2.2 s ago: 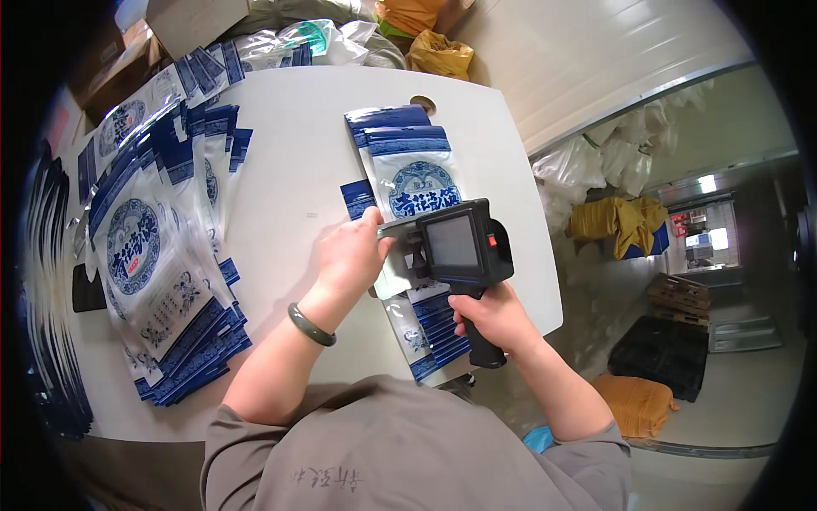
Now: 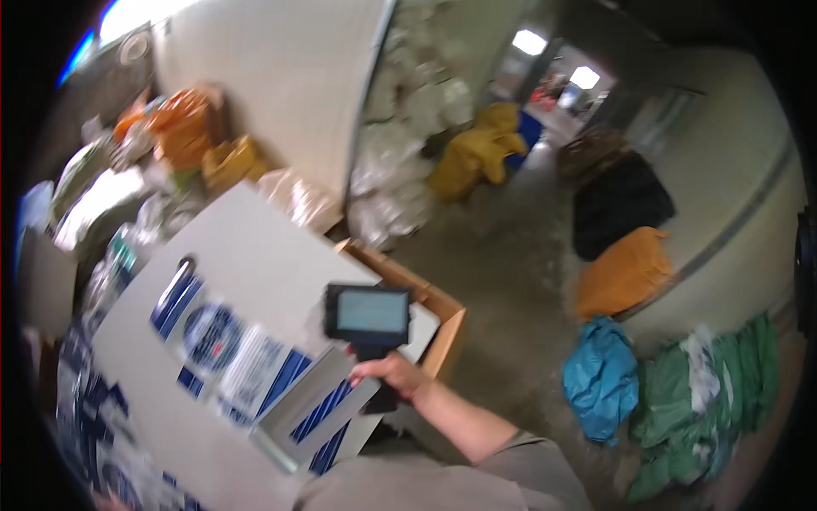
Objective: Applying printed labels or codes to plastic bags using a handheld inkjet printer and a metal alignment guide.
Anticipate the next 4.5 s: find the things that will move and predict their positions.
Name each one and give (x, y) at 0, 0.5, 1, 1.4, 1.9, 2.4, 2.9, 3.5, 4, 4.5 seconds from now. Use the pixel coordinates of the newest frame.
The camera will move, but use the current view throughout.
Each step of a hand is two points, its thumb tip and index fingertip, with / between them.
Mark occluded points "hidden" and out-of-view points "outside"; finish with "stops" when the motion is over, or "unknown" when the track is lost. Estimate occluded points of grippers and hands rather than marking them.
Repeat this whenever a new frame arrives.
black handheld inkjet printer: (369, 322) (396, 310) (397, 306) (379, 308) (269, 336) (271, 327) (374, 295) (389, 305) (391, 301) (391, 274)
slotted metal alignment guide: (313, 409) (296, 388) (257, 347) (255, 348) (255, 360) (251, 358) (284, 365) (332, 384) (336, 382) (350, 360)
blue and white plastic bag: (230, 350) (230, 350) (230, 350) (230, 350) (230, 350) (230, 350) (230, 350) (240, 336) (230, 343) (138, 475)
right hand: (360, 372)/(350, 352) (390, 341)/(380, 328) (390, 340)/(378, 329) (375, 344)/(366, 336) (292, 382)/(291, 374) (292, 366)/(296, 361) (365, 314)/(363, 320) (379, 345)/(371, 337) (381, 341)/(375, 336) (405, 317)/(397, 320)

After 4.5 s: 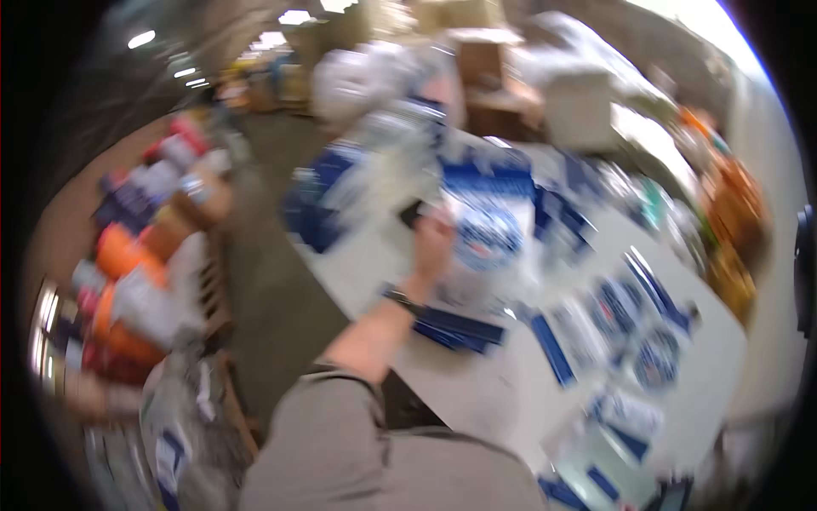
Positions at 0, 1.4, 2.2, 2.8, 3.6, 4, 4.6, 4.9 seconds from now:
black handheld inkjet printer: (666, 496) (655, 509) (653, 507) (659, 490) (621, 431) (669, 450) (662, 498) (656, 500)
slotted metal alignment guide: (594, 470) (582, 487) (620, 414) (617, 414) (615, 414) (619, 413) (591, 464) (586, 462)
blue and white plastic bag: (600, 319) (634, 391) stops
left hand: (455, 223)/(452, 219) (614, 413)/(610, 401) (602, 389)/(598, 380) (600, 389)/(594, 367) (602, 387)/(602, 372) (603, 385)/(601, 370) (582, 416)/(581, 406) (617, 374)/(602, 357)
right hand: outside/(625, 508) outside outside/(641, 493) (632, 496)/(633, 484) (589, 454)/(591, 453) (634, 471)/(632, 477) (631, 498)/(637, 488) (624, 497)/(632, 487)

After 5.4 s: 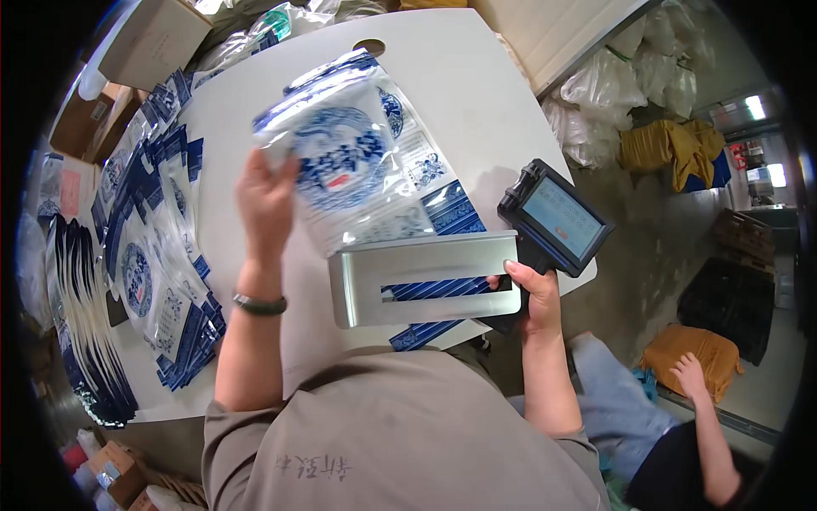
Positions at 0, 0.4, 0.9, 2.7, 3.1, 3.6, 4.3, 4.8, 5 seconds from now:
black handheld inkjet printer: (555, 226) (549, 221) (529, 222) (538, 215) (542, 195) (516, 197) (445, 181) (402, 197) (440, 167)
slotted metal alignment guide: (426, 278) (423, 281) (412, 289) (390, 189) (392, 186) (388, 190) (375, 194) (374, 205) (381, 194)
blue and white plastic bag: (350, 179) (139, 296) hidden (137, 287) stops
left hand: (282, 160)/(273, 151) (105, 295)/(94, 290) (264, 232)/(271, 196) (337, 204)/(319, 203) (337, 202)/(322, 204) (333, 211)/(318, 210) (336, 208)/(319, 201) stops
right hand: (510, 263)/(504, 240) (511, 263)/(505, 238) (499, 268)/(483, 259) (504, 245)/(493, 224) (490, 232)/(482, 201) (470, 238)/(466, 207) (444, 240)/(443, 229) (417, 256)/(419, 244) (447, 220)/(453, 215)

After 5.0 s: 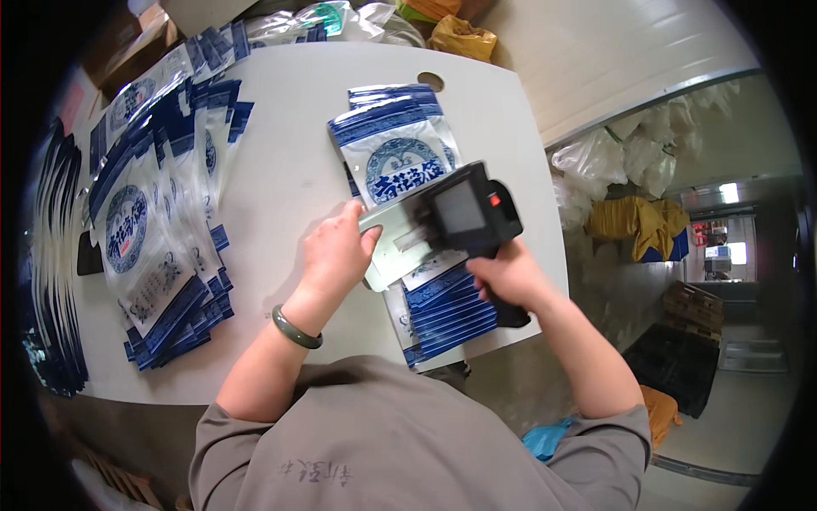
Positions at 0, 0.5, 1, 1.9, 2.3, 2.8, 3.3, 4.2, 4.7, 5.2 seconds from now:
black handheld inkjet printer: (472, 221) (550, 260) (528, 269) (544, 268) (542, 266) (537, 271) (537, 270) (539, 271) (541, 267) (486, 247)
slotted metal alignment guide: (415, 230) (438, 288) (442, 295) (456, 295) (441, 296) (449, 298) (449, 295) (429, 233) (432, 232) (417, 235)
blue and white plastic bag: (412, 192) (412, 192) (396, 199) (138, 253) (144, 241) stops
left hand: (375, 232)/(359, 218) (376, 272)/(372, 268) (354, 176)/(331, 179) (91, 239)/(80, 232) (210, 204)/(205, 187) (365, 254)/(395, 228) (382, 261)/(387, 259) (383, 223)/(372, 212) (387, 223)/(372, 212) (391, 223)/(375, 216)
right hand: (469, 266)/(472, 262) (526, 281)/(514, 270) (493, 299)/(487, 287) (521, 296)/(511, 293) (514, 299)/(504, 283) (504, 300)/(496, 291) (503, 304)/(487, 295) (523, 293)/(508, 276) (522, 294)/(506, 277) (468, 292)/(467, 276)

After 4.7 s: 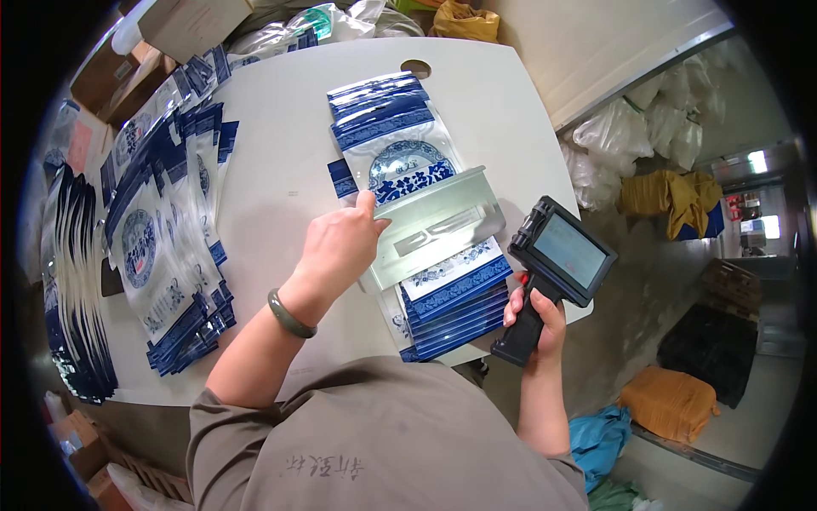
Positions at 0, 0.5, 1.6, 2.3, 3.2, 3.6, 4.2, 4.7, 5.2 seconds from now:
black handheld inkjet printer: (559, 259) (490, 240) (579, 222) (568, 263) (563, 258) (570, 260) (564, 263) (562, 264) (563, 255)
slotted metal alignment guide: (431, 227) (414, 232) (428, 219) (450, 281) (453, 290) (465, 286) (453, 296) (447, 298) (374, 211)
blue and white plastic bag: (421, 198) (421, 198) (421, 198) (418, 202) (131, 268) (145, 278) stops
blue and white plastic bag: hidden hidden hidden hidden (310, 176) (310, 176) (405, 152) (409, 173) (408, 188)
left hand: (382, 223)/(365, 212) (385, 222)/(368, 216) (368, 216)/(354, 219) (367, 177)/(345, 181) (94, 256)/(91, 252) (181, 224)/(162, 204) (402, 248)/(397, 244) (401, 261)/(402, 256) (293, 226)/(296, 220)
right hand: (536, 292)/(520, 273) (472, 293)/(471, 275) (544, 240)/(538, 242) (531, 288)/(525, 272) (533, 290)/(525, 279) (540, 288)/(533, 281) (536, 292)/(528, 284) (535, 292)/(526, 283) (522, 270)/(515, 249)

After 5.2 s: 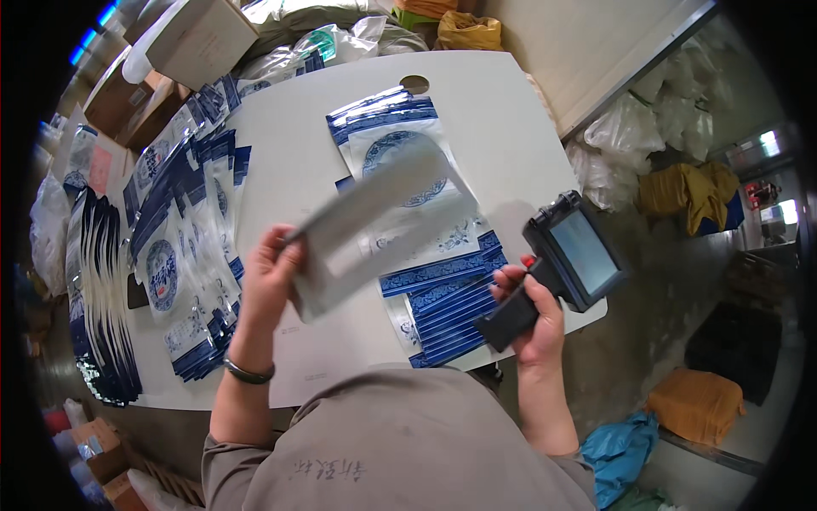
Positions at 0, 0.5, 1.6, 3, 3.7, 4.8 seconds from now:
black handheld inkjet printer: (569, 262) (541, 254) (517, 238) (532, 215) (543, 243) (573, 242)
slotted metal alignment guide: (380, 227) (380, 238) (415, 238) (421, 235) (440, 274) (479, 274)
blue and white plastic bag: (412, 192) (412, 192) (412, 192) (412, 192) (412, 192) (188, 271)
left hand: (305, 244)/(308, 239) (326, 239)/(321, 236) (373, 233)/(356, 223) (374, 232)/(361, 223) (365, 254)/(361, 252) (160, 254)/(144, 251)
right hand: (528, 279)/(522, 258) (502, 285)/(495, 255) (483, 287)/(477, 262) (517, 258)/(519, 261) (502, 280)/(501, 266) (547, 275)/(539, 267)

